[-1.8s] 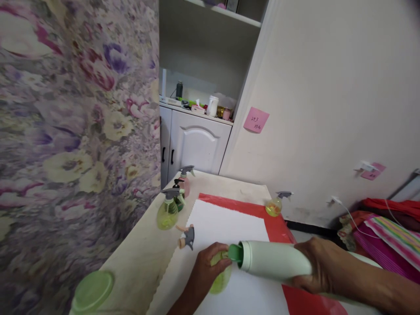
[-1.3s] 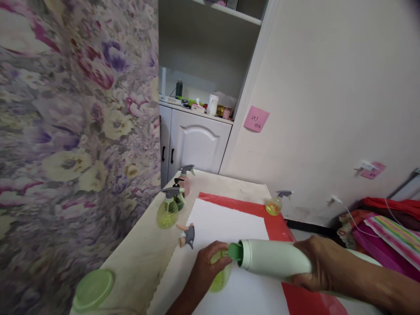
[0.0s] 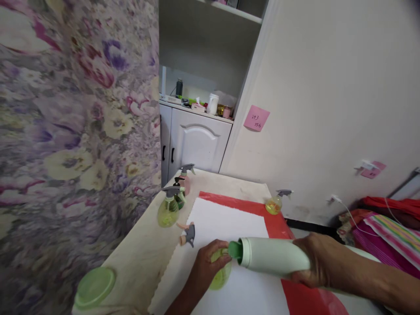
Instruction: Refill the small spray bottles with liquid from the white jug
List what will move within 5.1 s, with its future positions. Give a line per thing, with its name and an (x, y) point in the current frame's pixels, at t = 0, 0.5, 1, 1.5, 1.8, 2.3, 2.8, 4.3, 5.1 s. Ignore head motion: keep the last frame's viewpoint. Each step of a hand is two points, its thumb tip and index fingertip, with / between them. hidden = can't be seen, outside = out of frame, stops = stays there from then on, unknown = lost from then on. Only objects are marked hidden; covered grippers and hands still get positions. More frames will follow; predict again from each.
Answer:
white jug with green spout: (291, 260) (291, 260) (291, 260) (290, 259) (290, 259) (291, 258) (291, 258) (233, 209) (235, 206)
yellow-green ribbed spray bottle: (220, 270) (220, 270) (220, 270) (220, 270) (220, 269) (220, 269) (220, 269) (219, 256) (220, 266)
left hand: (230, 257)/(232, 251) (229, 258)/(232, 251) (229, 257)/(232, 251) (229, 258)/(232, 251) (230, 257)/(232, 251) (229, 258)/(231, 251) (229, 257)/(231, 250) (225, 264)/(229, 251) (222, 272)/(228, 249)
right hand: (295, 277)/(297, 270) (296, 277)/(298, 269) (296, 276)/(297, 269) (296, 275)/(296, 268) (297, 275)/(296, 270) (296, 274)/(297, 269) (296, 276)/(298, 270) (248, 207)/(246, 223) (214, 293)/(222, 247)

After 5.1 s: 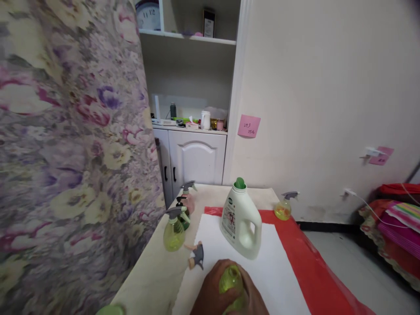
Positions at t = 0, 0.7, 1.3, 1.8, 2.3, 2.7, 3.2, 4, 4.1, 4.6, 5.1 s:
yellow-green ribbed spray bottle: (232, 288) (261, 306) (258, 304) (259, 305) (262, 307) (265, 308) outside outside outside outside outside
grey spray head with peach trigger: (197, 255) (196, 252) (204, 249) (237, 253) (268, 265) (271, 269) (274, 266) (274, 264) (278, 263) (277, 265) (257, 266)
left hand: (234, 295)/(238, 267) (188, 267)/(193, 258) (202, 267)/(199, 251) (266, 273)/(246, 256) (280, 281)/(267, 264) (283, 288)/(273, 272) (291, 286)/(276, 269) (290, 284)/(282, 270) (295, 285)/(286, 271) (294, 289)/(285, 277) (269, 285)/(264, 273)
right hand: outside/(233, 265) outside/(261, 281) outside/(259, 278) outside/(259, 278) unknown

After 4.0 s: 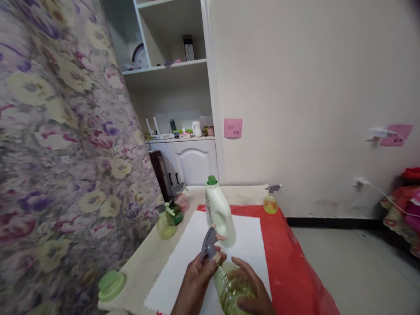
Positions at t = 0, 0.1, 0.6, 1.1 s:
grey spray head with peach trigger: (211, 243) (211, 242) (210, 244) (201, 246)
left hand: (216, 257)/(220, 249) (217, 257)/(221, 250) (214, 259)/(221, 254) (205, 259)/(210, 252)
right hand: (238, 303)/(231, 264) (244, 285)/(230, 269) (244, 272)/(227, 276) (240, 275)/(222, 286)

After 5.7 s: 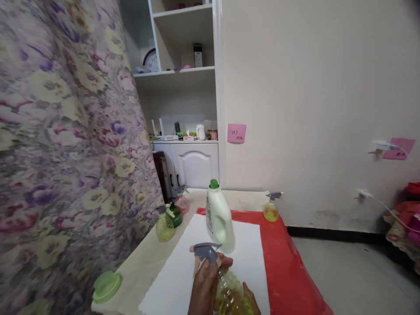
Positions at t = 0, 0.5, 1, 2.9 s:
yellow-green ribbed spray bottle: hidden hidden (220, 297) (231, 278)
grey spray head with peach trigger: (205, 253) (209, 252) (205, 252) (234, 245)
left hand: (217, 259)/(220, 257) (219, 261)/(225, 258) (218, 262)/(222, 261) (230, 279)/(229, 257)

